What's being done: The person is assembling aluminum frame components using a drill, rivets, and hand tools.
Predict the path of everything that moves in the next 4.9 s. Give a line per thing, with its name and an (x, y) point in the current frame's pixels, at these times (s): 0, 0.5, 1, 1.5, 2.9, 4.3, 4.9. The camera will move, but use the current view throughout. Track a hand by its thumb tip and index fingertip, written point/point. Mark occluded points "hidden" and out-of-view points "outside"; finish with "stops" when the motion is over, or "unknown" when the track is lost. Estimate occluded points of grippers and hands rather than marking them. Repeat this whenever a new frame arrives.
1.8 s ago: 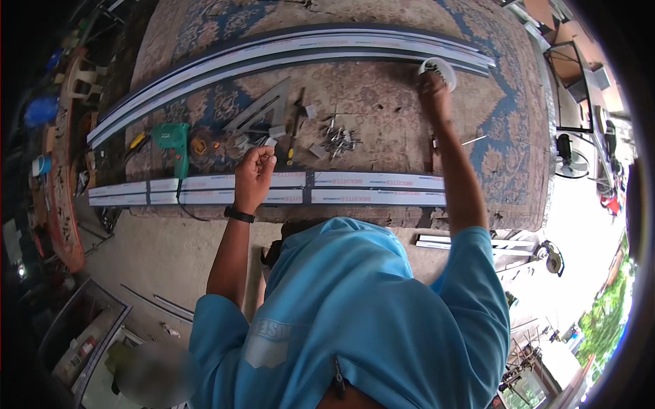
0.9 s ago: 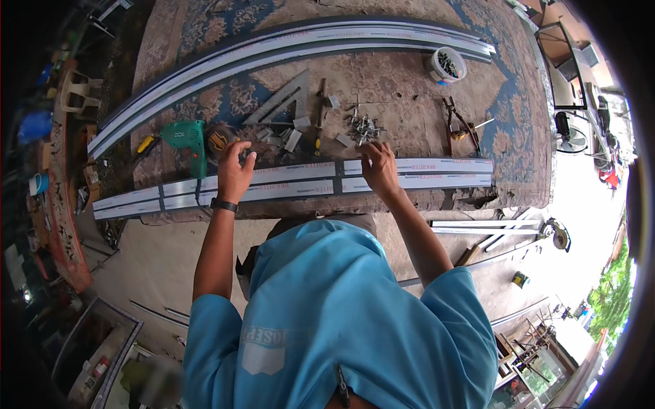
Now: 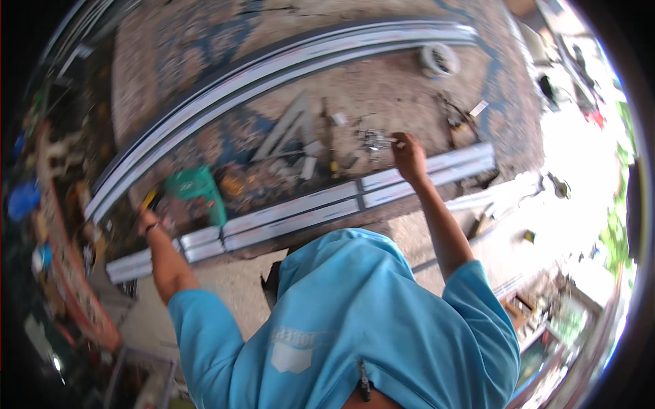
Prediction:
hand rivet gun with yellow grip: (149, 202) (138, 232) (161, 186) (316, 201) (348, 186) (352, 197) (315, 204)
blind rivet: hidden hidden hidden hidden (389, 131) (365, 164) (336, 162)
left hand: (143, 207)/(150, 215) (133, 224)/(133, 226) (159, 210)/(149, 197) (304, 209)/(291, 201) (346, 200)/(331, 183) (353, 208)/(332, 200) (322, 194)/(312, 189)
right hand: (395, 143)/(394, 135) (373, 138)/(373, 136) (368, 147)/(364, 143) (378, 151)/(378, 145) (392, 130)/(391, 128) (371, 159)/(369, 152) (355, 158)/(355, 155)

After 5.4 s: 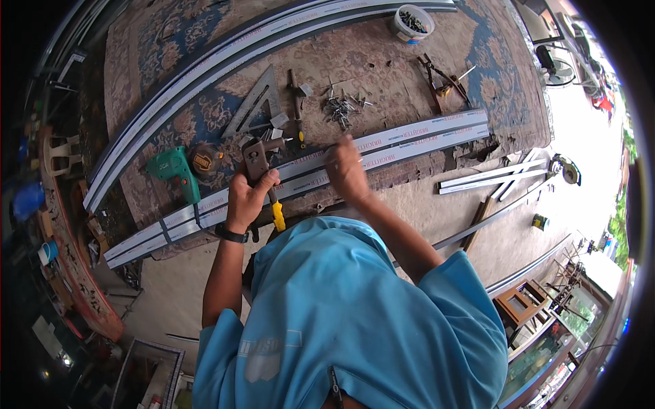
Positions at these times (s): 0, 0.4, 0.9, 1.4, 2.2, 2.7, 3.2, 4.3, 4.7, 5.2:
hand rivet gun with yellow grip: (261, 172) (274, 168) (296, 159) (307, 156) (312, 160) (284, 173) (285, 171) (284, 168) (289, 172) (283, 169)
blind rivet: (290, 139) (316, 145) hidden hidden hidden hidden hidden hidden hidden hidden
left hand: (276, 173)/(270, 168) (287, 173)/(276, 162) (302, 172)/(288, 151) (309, 169)/(299, 151) (306, 170)/(301, 151) (273, 197)/(263, 174) (276, 202)/(261, 161) (272, 186)/(265, 146) (278, 194)/(266, 170) (275, 195)/(260, 188)
right hand: (330, 164)/(331, 155) (324, 160)/(330, 158) (333, 167)/(329, 141) (332, 169)/(327, 150) (328, 161)/(333, 137) (323, 145)/(300, 154) (329, 142)/(302, 152) (331, 139)/(303, 150) (332, 141)/(305, 151) (328, 137)/(301, 149)

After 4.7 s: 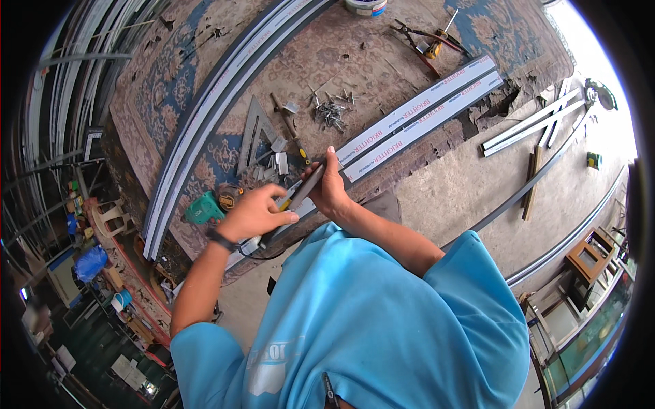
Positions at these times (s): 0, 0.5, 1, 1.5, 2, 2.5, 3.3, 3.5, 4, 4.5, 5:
hand rivet gun with yellow grip: (303, 189) (297, 188) (232, 233) (245, 164) (243, 159) stops
aluminum profile with white film: (321, 168) (321, 168) (321, 168) (321, 168) (321, 168) (321, 168) (321, 168) (321, 168) (332, 180) (332, 168) (330, 169)
left hand: (292, 216)/(280, 195) (296, 214)/(282, 210) (226, 267)/(228, 263) (256, 185)/(244, 177) (292, 118)/(283, 108) (227, 93)/(215, 89) (165, 110)/(154, 123) (187, 95)/(179, 95) (342, 182)/(325, 159) (343, 175)/(326, 155) (343, 175)/(327, 155)
right hand: (334, 146)/(313, 164) (325, 146)/(305, 165) (322, 216)/(312, 196) (349, 172)/(335, 154) (346, 173)/(334, 154) (347, 177)/(337, 156) (355, 193)/(341, 171) (352, 191)/(339, 170) (356, 176)/(341, 146) (354, 168)/(333, 148) (356, 163)/(338, 146)

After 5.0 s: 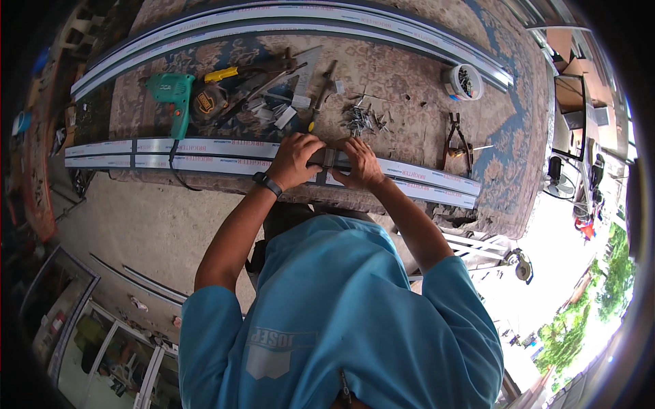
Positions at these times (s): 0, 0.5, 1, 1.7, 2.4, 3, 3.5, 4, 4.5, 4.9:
green electric drill: (172, 90) (172, 90) (172, 90) (172, 90) (172, 90) (176, 86) (149, 94) (289, 164) (327, 170) (333, 162)
aluminum profile with white film: (302, 153) (295, 153) (294, 149) (295, 148) (295, 148) (278, 151) (295, 151) (307, 150) (302, 148) (307, 146)
left hand: (318, 169)/(324, 144) (311, 161)/(317, 140) (310, 162)/(313, 140) (312, 162)/(313, 138) (312, 162)/(313, 138) (204, 92)/(176, 84) (165, 97)/(144, 93) (269, 210)/(261, 150) (315, 205)/(307, 147) (317, 193)/(314, 138)
right hand: (336, 170)/(337, 146) (335, 171)/(336, 147) (340, 168)/(341, 144) (342, 166)/(341, 141) (339, 167)/(340, 142) (343, 168)/(344, 146) (329, 168)/(330, 144) (327, 166)/(328, 143) (323, 165)/(325, 141) (322, 166)/(323, 140)

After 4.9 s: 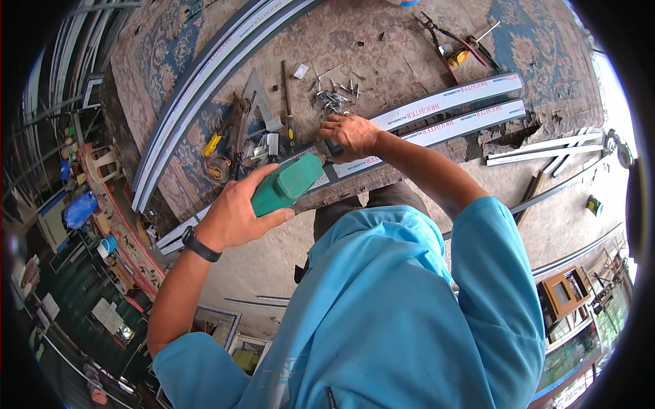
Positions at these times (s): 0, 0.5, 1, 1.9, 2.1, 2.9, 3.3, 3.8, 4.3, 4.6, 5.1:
green electric drill: (287, 184) (290, 182) (293, 183) (298, 183) (304, 185) (300, 180) (197, 204) (182, 179) stops
hand rivet gun with yellow grip: (235, 131) (235, 131) (235, 131) (235, 131) (235, 131) (235, 131) (235, 131) (235, 131) (233, 127) (209, 156) (297, 176)
aluminum profile with white film: (310, 151) (310, 151) (309, 149) (308, 150) (307, 157) (303, 153) (299, 164) (305, 159) stops
blind rivet: hidden hidden hidden hidden hidden hidden hidden hidden hidden (319, 78) (262, 145)
right hand: (336, 159)/(322, 137) (336, 160)/(321, 138) (336, 160)/(321, 138) (335, 159)/(321, 137) (329, 163)/(318, 142) (335, 160)/(324, 139) (347, 155)/(334, 134) (336, 140)/(329, 118) (332, 89)/(335, 87) (328, 79)/(331, 75) (268, 130)/(271, 128)

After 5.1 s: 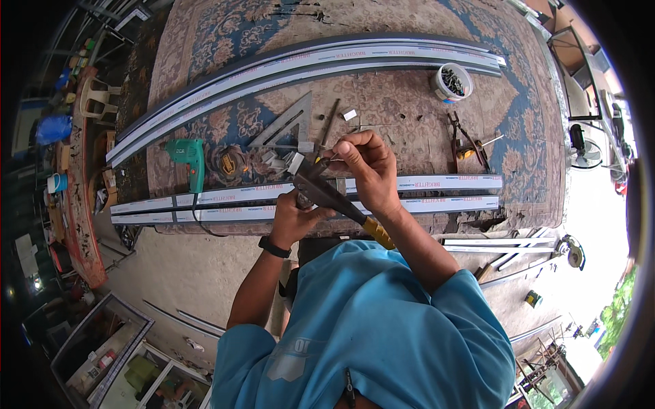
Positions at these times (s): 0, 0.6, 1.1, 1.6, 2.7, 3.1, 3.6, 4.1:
hand rivet gun with yellow grip: (330, 196) (327, 201) (330, 198) (334, 197) (313, 214) (317, 220) (317, 215) (314, 215)
left hand: (336, 213)/(323, 198) (327, 213)/(318, 197) (327, 211)/(316, 192) (325, 211)/(316, 198) (299, 251)/(288, 222) (299, 245)/(291, 231) (295, 245)/(288, 226) (295, 246)/(290, 232)
right hand: (345, 145)/(343, 146) (342, 160)/(342, 160) (342, 205)/(348, 190) (335, 211)/(327, 207) (337, 186)/(317, 198) stops

